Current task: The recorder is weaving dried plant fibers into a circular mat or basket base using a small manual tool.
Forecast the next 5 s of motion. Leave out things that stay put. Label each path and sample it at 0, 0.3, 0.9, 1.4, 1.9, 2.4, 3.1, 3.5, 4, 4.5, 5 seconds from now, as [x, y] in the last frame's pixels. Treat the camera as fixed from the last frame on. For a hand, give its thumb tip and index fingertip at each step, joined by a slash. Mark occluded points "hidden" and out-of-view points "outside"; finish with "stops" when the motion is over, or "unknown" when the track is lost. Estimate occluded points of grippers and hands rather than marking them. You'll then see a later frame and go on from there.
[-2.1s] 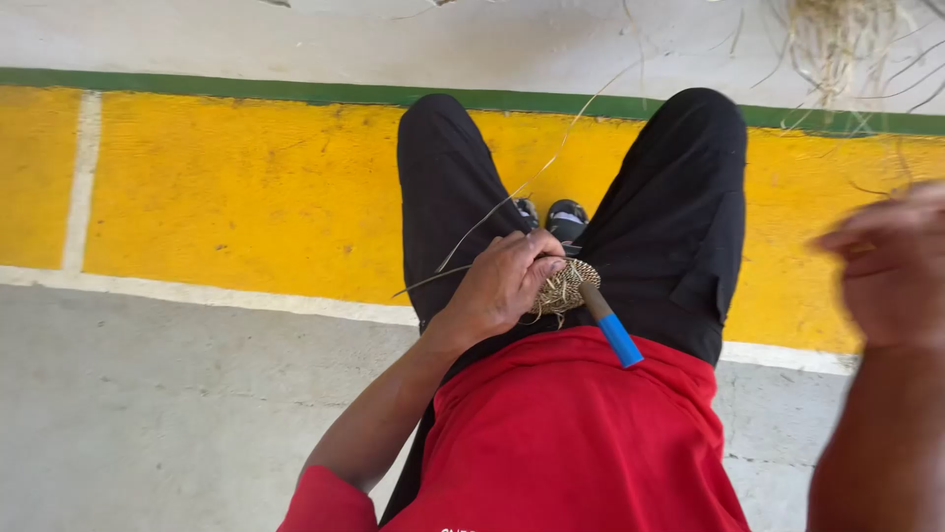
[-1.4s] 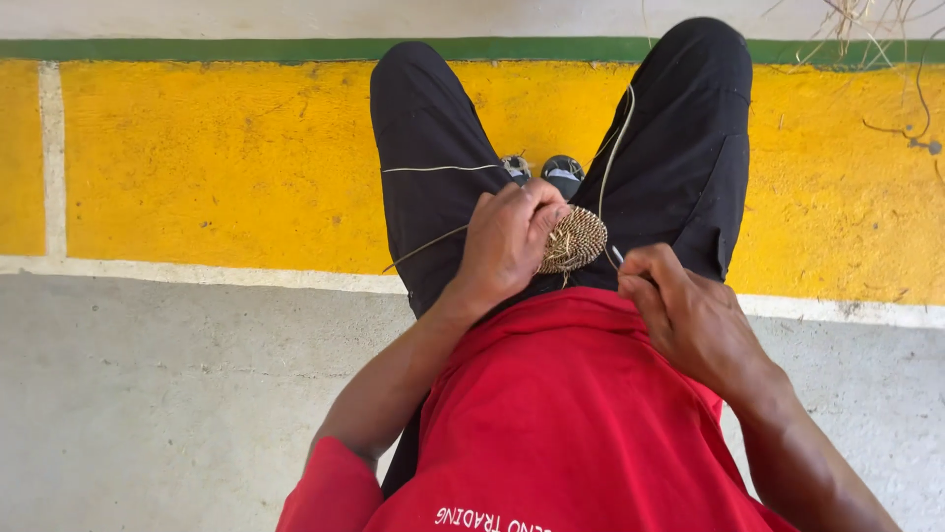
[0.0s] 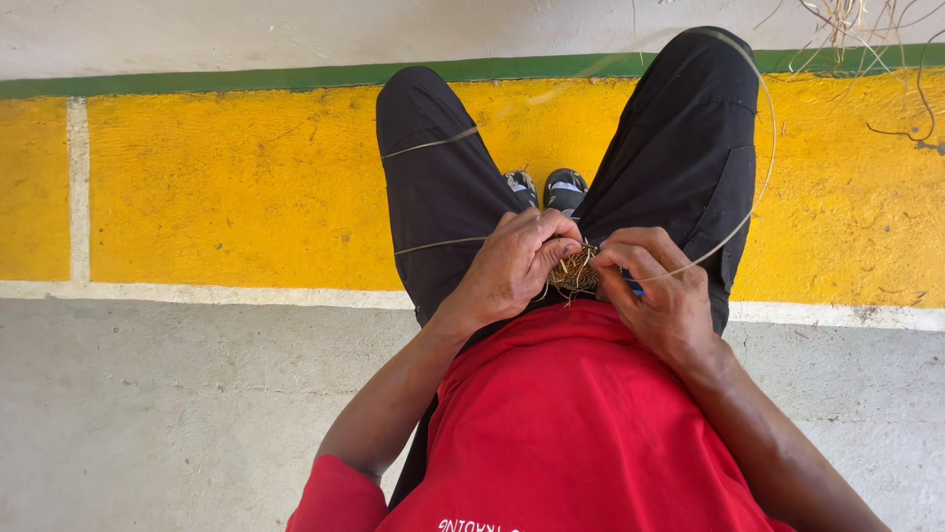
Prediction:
small round woven fiber base: [573, 267] [573, 269] [593, 280] [590, 279] [589, 274] [590, 278] [585, 270] [580, 273] [583, 268] stops
long dried fiber strand: [768, 103] [749, 98] [650, 119] [636, 201] [690, 346] [650, 138] [575, 131] [466, 140] [634, 236] [497, 182] [619, 249]
left hand: [576, 247]/[575, 243] [579, 251]/[576, 251] [590, 279]/[587, 268] [583, 271]/[594, 268] [584, 261]/[594, 251] [577, 263]/[591, 261] [582, 253]/[586, 247] [586, 258]/[585, 247] [573, 227]/[582, 244] stops
right hand: [601, 268]/[603, 258] [593, 275]/[599, 264] [653, 100]/[660, 101] [773, 161]/[666, 144] [604, 245]/[597, 230] outside/[697, 11] [907, 54]/[827, 107] [625, 248]/[609, 228] [876, 245]/[841, 241] [640, 251]/[644, 238] [719, 286]/[705, 293]

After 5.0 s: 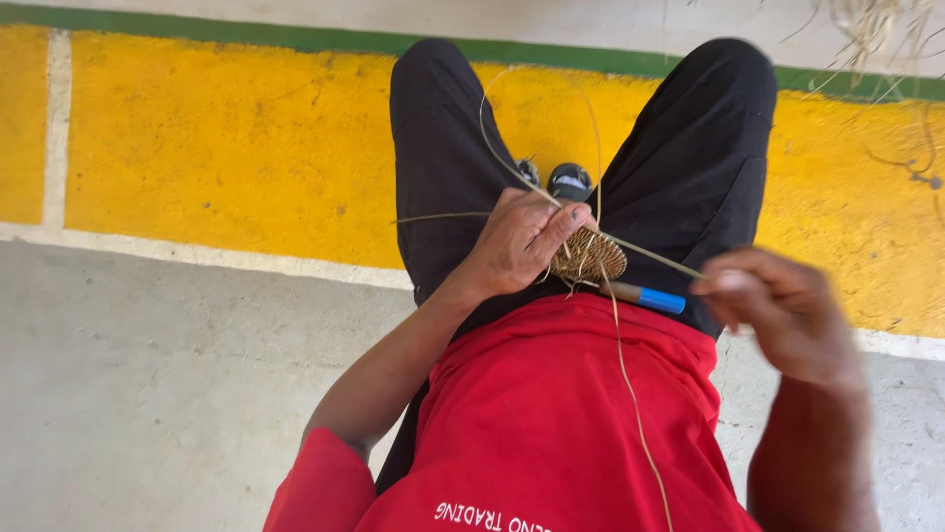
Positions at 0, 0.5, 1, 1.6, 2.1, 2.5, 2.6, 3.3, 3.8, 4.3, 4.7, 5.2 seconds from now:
small round woven fiber base: [588, 256] [595, 261] [587, 259] [589, 262] [587, 285] [587, 285] [600, 287] [605, 281] [607, 268] [603, 266] [605, 261] [611, 264]
long dried fiber strand: [628, 245] [717, 88] [754, 62] [722, 43] [615, 430] [580, 502] [573, 493] [618, 229] [673, 275] [584, 346] [620, 221] [643, 169]
left hand: [581, 212]/[590, 232] [597, 253]/[602, 237] [599, 258]/[607, 236] [596, 261]/[613, 231] [575, 299]/[597, 261] [572, 294]/[572, 276] [586, 293]/[593, 280] [594, 272]/[598, 267] [605, 254]/[607, 248] [597, 253]/[614, 244] [599, 249]/[618, 239] [609, 246]/[624, 239]
right hand: [723, 291]/[707, 297] [637, 267]/[646, 258] [607, 264]/[618, 254] [604, 264]/[616, 252] [611, 301]/[623, 279] [609, 316]/[617, 301] [636, 301]/[633, 289] [696, 128]/[694, 129] [636, 223]/[631, 210] [616, 215]/[610, 216] [634, 182]/[622, 184] [664, 103]/[680, 140]

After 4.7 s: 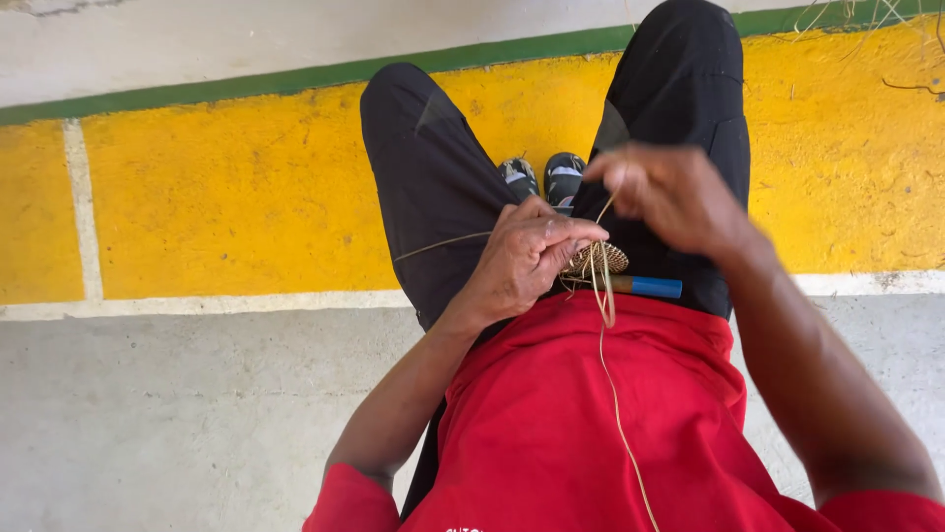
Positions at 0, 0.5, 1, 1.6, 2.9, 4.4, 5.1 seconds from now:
long dried fiber strand: [605, 214] [619, 158] [617, 180] [658, 116] [597, 151] [595, 73] [690, 26]
left hand: [586, 247]/[603, 235] [595, 243]/[609, 234] [597, 241]/[608, 232] [593, 229]/[593, 225] [581, 210]/[595, 216] [590, 221]/[587, 216] [587, 235]/[591, 217]
right hand: [612, 173]/[601, 176] [627, 89]/[652, 122] [612, 151]/[638, 174] outside/[762, 3] [672, 257]/[665, 247] [633, 226]/[643, 228] [610, 239]/[617, 228]

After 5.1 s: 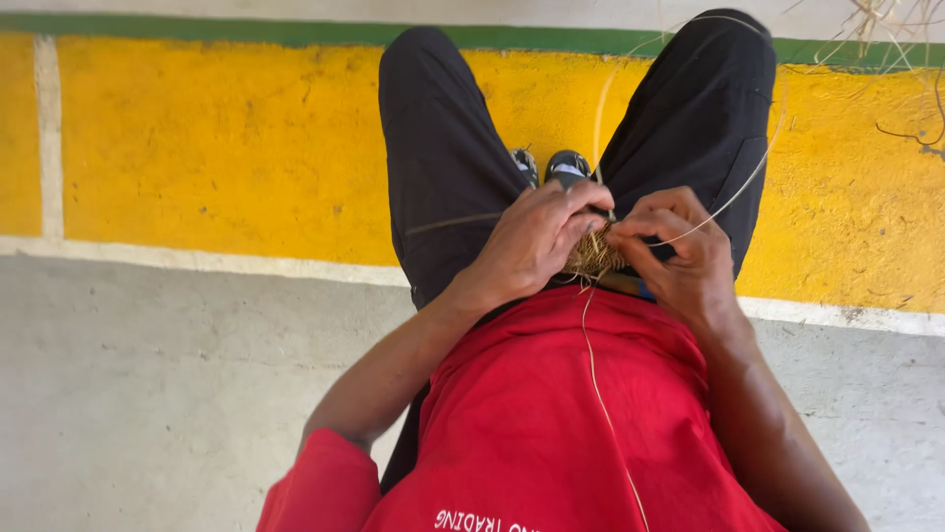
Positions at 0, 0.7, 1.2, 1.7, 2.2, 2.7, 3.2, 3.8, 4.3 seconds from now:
small round woven fiber base: [594, 253] [607, 260] [615, 263] [619, 256] [619, 259] [617, 261] [615, 253] [598, 256] [602, 249]
long dried fiber strand: [738, 19] [661, 423] [631, 398] [594, 323] [649, 138] [648, 163] [649, 95] [615, 340] [658, 232]
left hand: [600, 222]/[606, 204] [603, 245]/[608, 237] [602, 256]/[630, 245] [610, 243]/[629, 233] [608, 240]/[626, 231] [610, 245]/[630, 236] [609, 235]/[623, 226] [609, 214]/[611, 218] [602, 197]/[608, 209]
right hand: [620, 230]/[629, 219] [638, 221]/[642, 223] [626, 232]/[618, 221] [640, 207]/[632, 183] [702, 65]/[689, 91] [677, 75]/[699, 120] outside/[740, 15] [632, 235]/[621, 225] [839, 319]/[810, 292]

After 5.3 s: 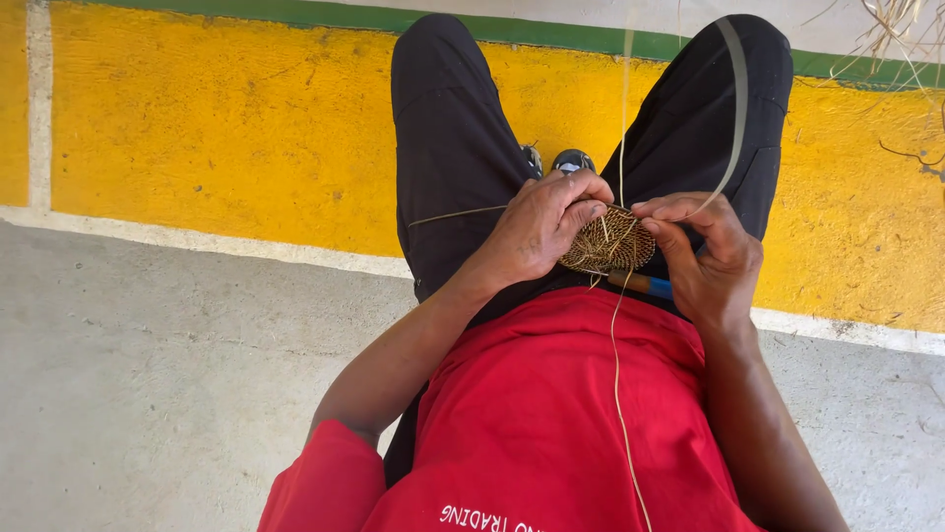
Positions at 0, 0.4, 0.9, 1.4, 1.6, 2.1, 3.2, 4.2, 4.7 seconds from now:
small round woven fiber base: [610, 239] [606, 245] [606, 253] [604, 255] [605, 264] [603, 258] [608, 259] [593, 256] [598, 250]
long dried fiber strand: [731, 37] [745, 28] [743, 44] [642, 203] [588, 397] [626, 193] [642, 145] [610, 229] [721, 71]
left hand: [606, 207]/[605, 199] [611, 213]/[611, 208] [605, 232]/[617, 227] [599, 245]/[617, 232] [589, 252]/[621, 242] [593, 249]/[620, 238] [603, 240]/[623, 235] [610, 203]/[610, 216] [605, 207]/[598, 205]
right hand: [644, 223]/[657, 217] [624, 228]/[635, 220] [638, 208]/[634, 208] [636, 230]/[633, 242] [636, 223]/[622, 212] [672, 158]/[666, 143] [677, 39]/[693, 82] [635, 246]/[619, 239] [664, 268]/[669, 257]

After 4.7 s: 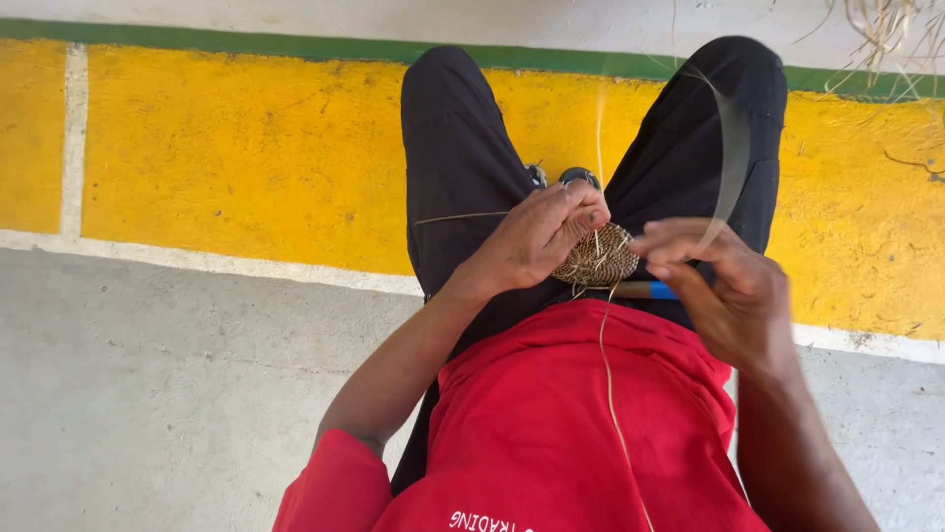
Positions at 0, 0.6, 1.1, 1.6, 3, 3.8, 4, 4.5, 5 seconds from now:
small round woven fiber base: [598, 256] [601, 252] [598, 251] [595, 255] [609, 287] [628, 277] [623, 272] stops
long dried fiber strand: [709, 81] [707, 44] [706, 49] [694, 62] [718, 186] [701, 468] [610, 419] [646, 187] [675, 147]
left hand: [603, 214]/[598, 213] [603, 235]/[605, 212] [602, 234]/[604, 212] [604, 241]/[609, 212] [606, 285]/[613, 272] [617, 268]/[641, 258] [617, 260]/[636, 250] [621, 247]/[640, 239] [617, 247]/[637, 238]
right hand: [662, 271]/[666, 261] [641, 238]/[646, 232] [635, 239]/[645, 236] [614, 246]/[621, 236] [645, 260]/[635, 253] [684, 223]/[668, 210] [641, 237]/[627, 224] [713, 139]/[714, 119] [740, 81]/[724, 99]

